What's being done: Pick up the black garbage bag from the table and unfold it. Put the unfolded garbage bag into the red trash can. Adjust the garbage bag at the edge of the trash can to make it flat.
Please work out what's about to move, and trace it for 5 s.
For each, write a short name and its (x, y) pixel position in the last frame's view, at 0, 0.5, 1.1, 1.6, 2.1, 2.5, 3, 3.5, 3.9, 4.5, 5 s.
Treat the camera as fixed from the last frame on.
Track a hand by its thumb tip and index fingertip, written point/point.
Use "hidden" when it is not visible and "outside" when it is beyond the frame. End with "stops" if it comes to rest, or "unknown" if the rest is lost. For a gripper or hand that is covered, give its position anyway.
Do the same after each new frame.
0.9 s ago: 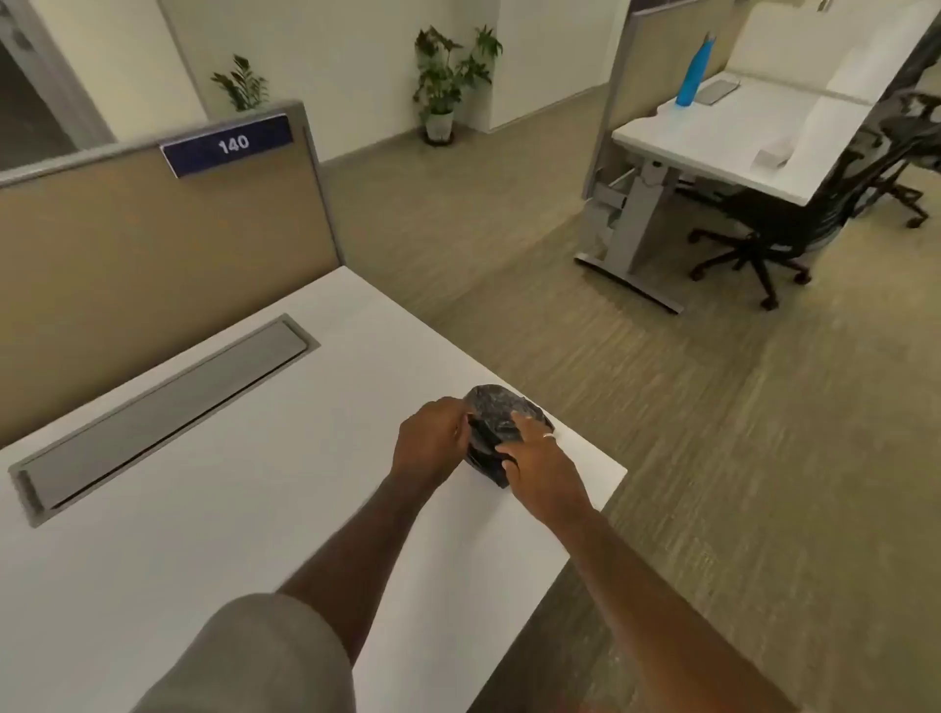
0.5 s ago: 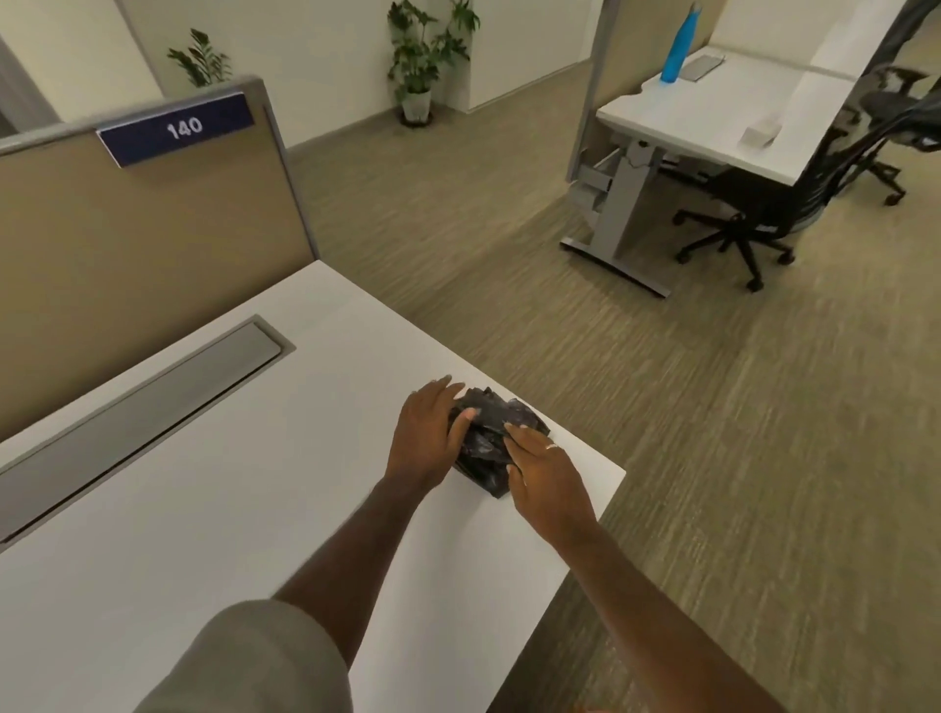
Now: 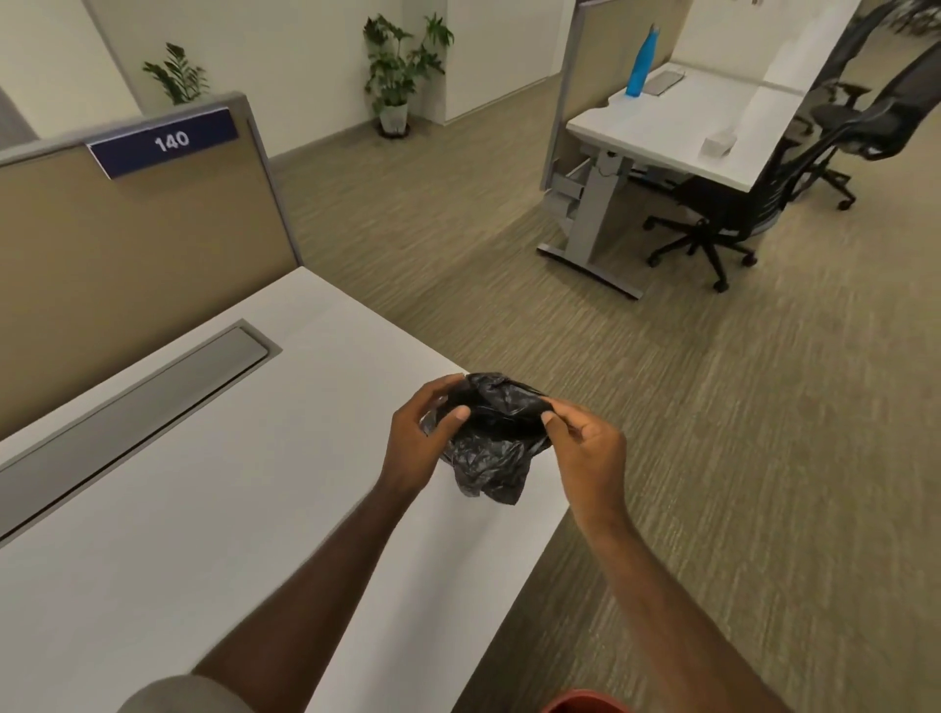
black garbage bag: (493, 434) (638, 637) outside outside outside outside outside outside outside outside outside
left hand: (465, 406)/(467, 381) (591, 549)/(584, 594) (667, 698)/outside outside outside outside outside (566, 670)/(558, 668) (554, 684)/(550, 699) outside outside
right hand: (548, 414)/(540, 395) (719, 531)/(694, 542) outside outside outside outside outside outside outside outside outside

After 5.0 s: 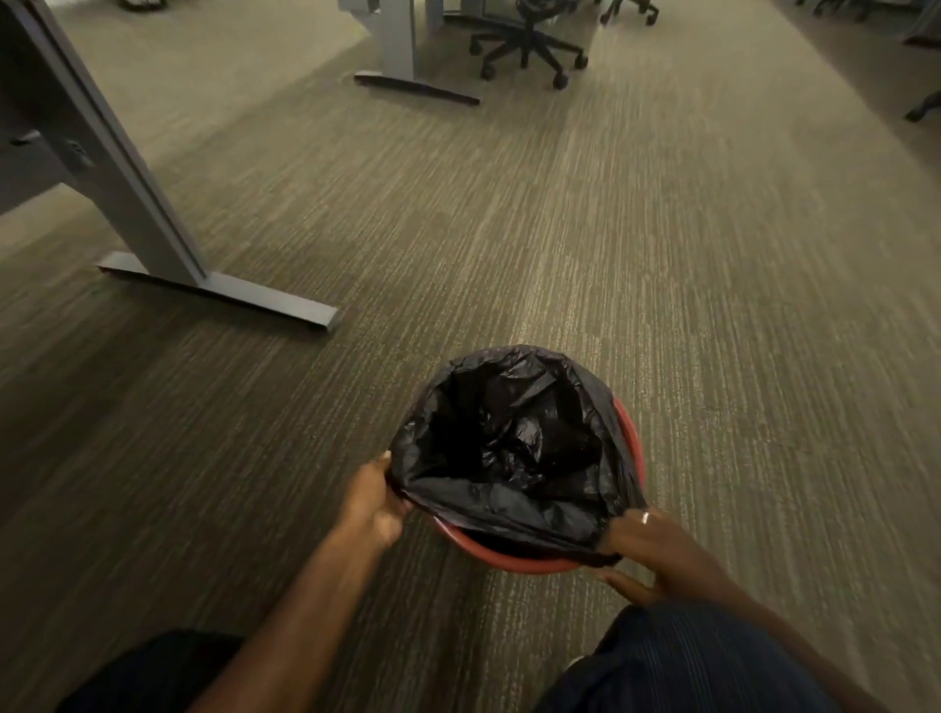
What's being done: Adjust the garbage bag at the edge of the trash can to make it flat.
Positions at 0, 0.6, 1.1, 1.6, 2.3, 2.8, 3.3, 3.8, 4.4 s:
black garbage bag: (515, 453) (521, 453) (516, 457) (522, 455) (526, 464) (523, 457) (526, 459) (440, 369) (349, 314)
red trash can: (525, 470) (525, 470) (525, 470) (525, 470) (525, 470) (525, 470) (527, 464) (440, 384) (360, 360)
left hand: (397, 461)/(418, 452) (415, 469)/(428, 466) (375, 405)/(396, 421) (407, 387)/(402, 418) (430, 408)/(411, 432) (420, 386)/(413, 411) (407, 414)/(415, 442) (325, 347)/(334, 363) (243, 297)/(252, 309)
right hand: (602, 575)/(594, 557) (634, 542)/(610, 530) (636, 402)/(616, 423) (604, 429)/(592, 442) (491, 460)/(499, 451) (510, 484)/(508, 480) (624, 449)/(619, 446) (533, 352)/(526, 344) (431, 290)/(429, 288)

